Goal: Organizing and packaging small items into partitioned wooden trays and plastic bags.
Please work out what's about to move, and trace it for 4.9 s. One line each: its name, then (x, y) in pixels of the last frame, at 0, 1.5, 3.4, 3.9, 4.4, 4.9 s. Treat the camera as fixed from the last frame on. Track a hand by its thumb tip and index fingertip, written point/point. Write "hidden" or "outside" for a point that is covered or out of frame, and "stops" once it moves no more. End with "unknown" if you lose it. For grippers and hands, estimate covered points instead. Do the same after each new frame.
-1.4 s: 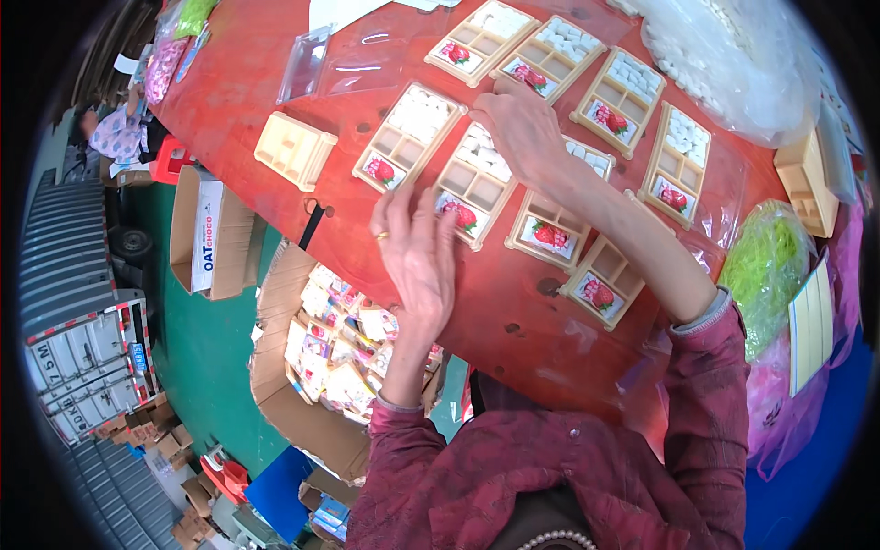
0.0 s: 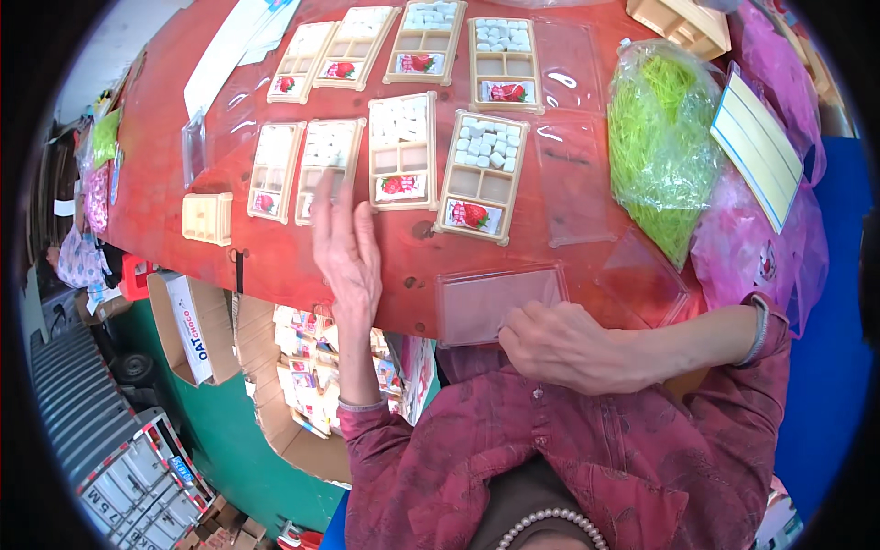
partitioned wooden tray with white pieces: (481, 176) (481, 176) (502, 186) stops
clear plastic tray lid: (500, 302) (414, 154) (400, 159) stops
clear plastic tray lid: (573, 183) (573, 183) (589, 125) (613, 132) (554, 184) (496, 185)
left hand: (365, 206)/(344, 176) (442, 196)/(408, 153) (522, 210)/(487, 131) (535, 214)/(522, 140) (481, 218)/(497, 180) (468, 223)/(458, 197)
right hand: (537, 345)/(534, 339) (460, 171)/(459, 182) (642, 176)/(647, 161) (655, 166)/(651, 151) (600, 144)/(591, 151) (517, 145)/(505, 117)

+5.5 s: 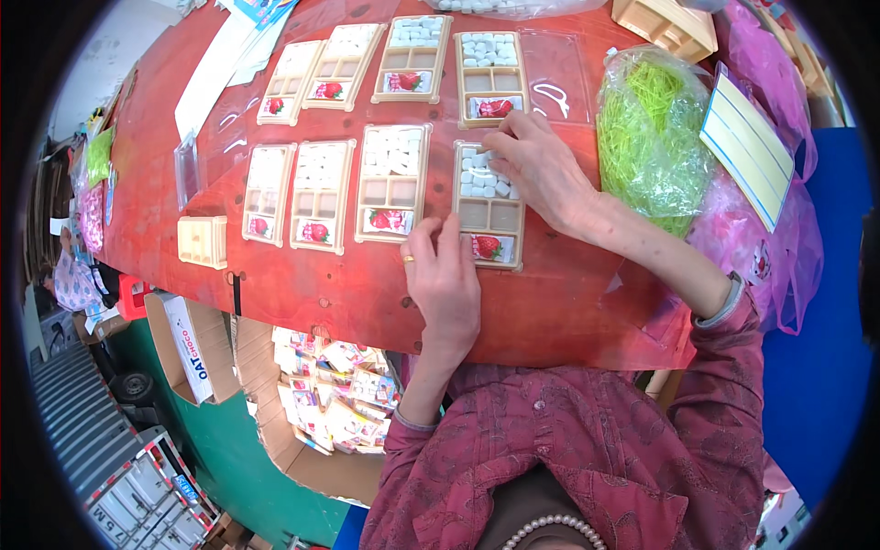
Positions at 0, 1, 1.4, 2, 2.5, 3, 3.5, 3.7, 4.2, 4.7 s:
clear plastic tray lid: (643, 296) (657, 292) (626, 282) (580, 249) (522, 64) (501, 73) (501, 74) (495, 74) (499, 74) (507, 75)
clear plastic tray lid: (557, 77) (557, 77) (557, 77) (557, 77) (557, 77) (557, 77) (557, 77) (565, 78) (576, 74) (588, 65)
left hand: (463, 240)/(452, 217) (511, 276)/(496, 201) (498, 280)/(502, 217) (586, 298)/(541, 189) (509, 108)/(464, 54) (480, 86)/(467, 60) (525, 102)/(482, 68) (520, 100)/(471, 63) (523, 95)/(475, 56) (527, 97)/(510, 51)
right hand: (501, 163)/(494, 147) (628, 336)/(626, 323) (620, 291)/(627, 289) (593, 231)/(589, 242) (535, 76)/(542, 75) (515, 64)/(528, 62) (529, 65)/(534, 64) (552, 104)/(556, 92) (571, 120)/(562, 106) (583, 108)/(564, 80)

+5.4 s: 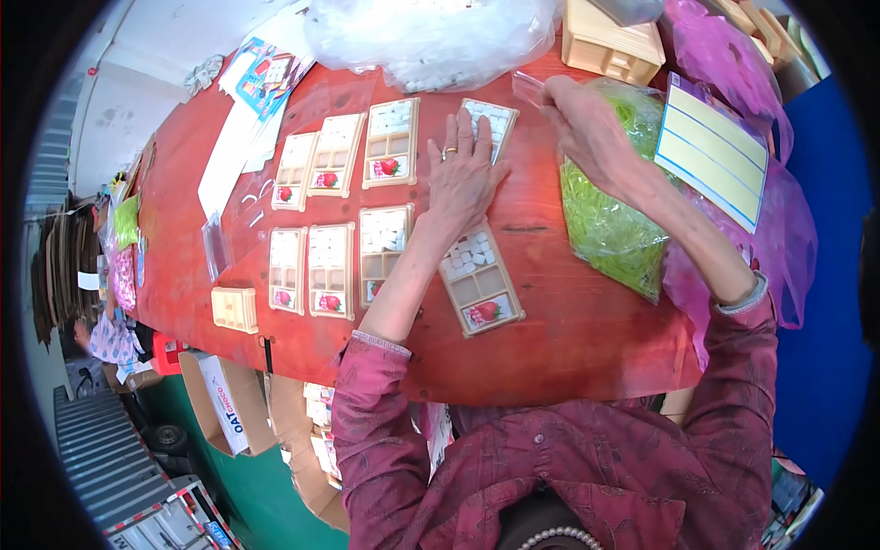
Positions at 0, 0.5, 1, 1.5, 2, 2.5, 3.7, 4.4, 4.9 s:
partitioned wooden tray with white pieces: (390, 143) (390, 143) (390, 143) (390, 143) (391, 146) (412, 148) (422, 160) (424, 153) (417, 151)
clear plastic tray lid: (539, 96) (486, 63) (378, 129) (383, 141) (391, 146) (412, 146) (422, 158) (424, 150) (417, 148)
left hand: (507, 165)/(482, 120) (380, 119)/(395, 117) (362, 162)/(363, 159) (366, 162)/(357, 161) (371, 163)/(367, 174) (430, 159)/(385, 139) (446, 176)/(395, 137) stops
right hand: (551, 105)/(555, 102) (519, 44)/(518, 60) (385, 84)/(390, 82) (396, 96)/(399, 95) (410, 104)/(406, 104) (403, 118)/(404, 111) (363, 103)/(358, 87) (366, 94)/(374, 86) (383, 71)/(382, 69)

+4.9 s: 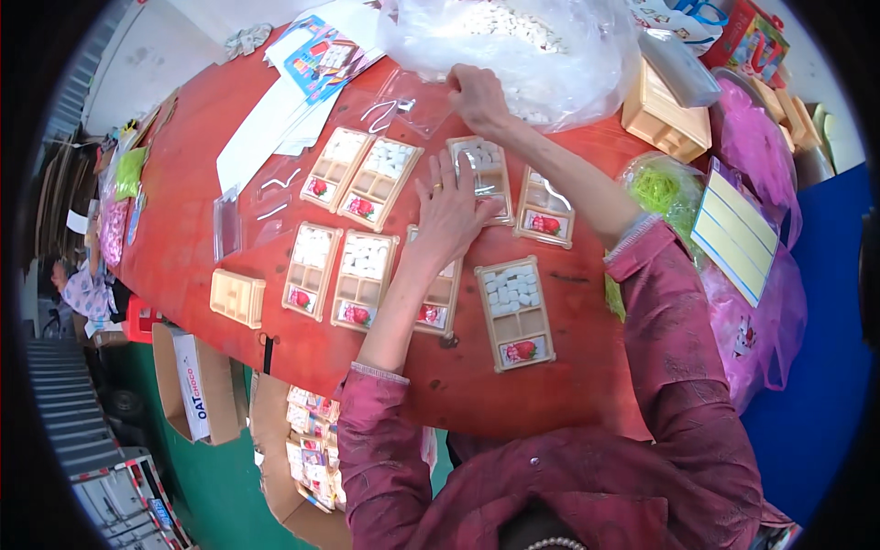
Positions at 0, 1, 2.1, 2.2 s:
partitioned wooden tray with white pieces: (378, 181) (396, 172) (395, 164) (395, 164)
clear plastic tray lid: (417, 102) (403, 113) (381, 139) (378, 143)
left hand: (496, 203)/(456, 155) (405, 185)/(397, 171) (381, 139)/(373, 138) (379, 139)/(375, 141)
right hand: (453, 89)/(452, 86) (457, 89)/(454, 82) (423, 139)/(419, 134) (418, 143)/(416, 139)

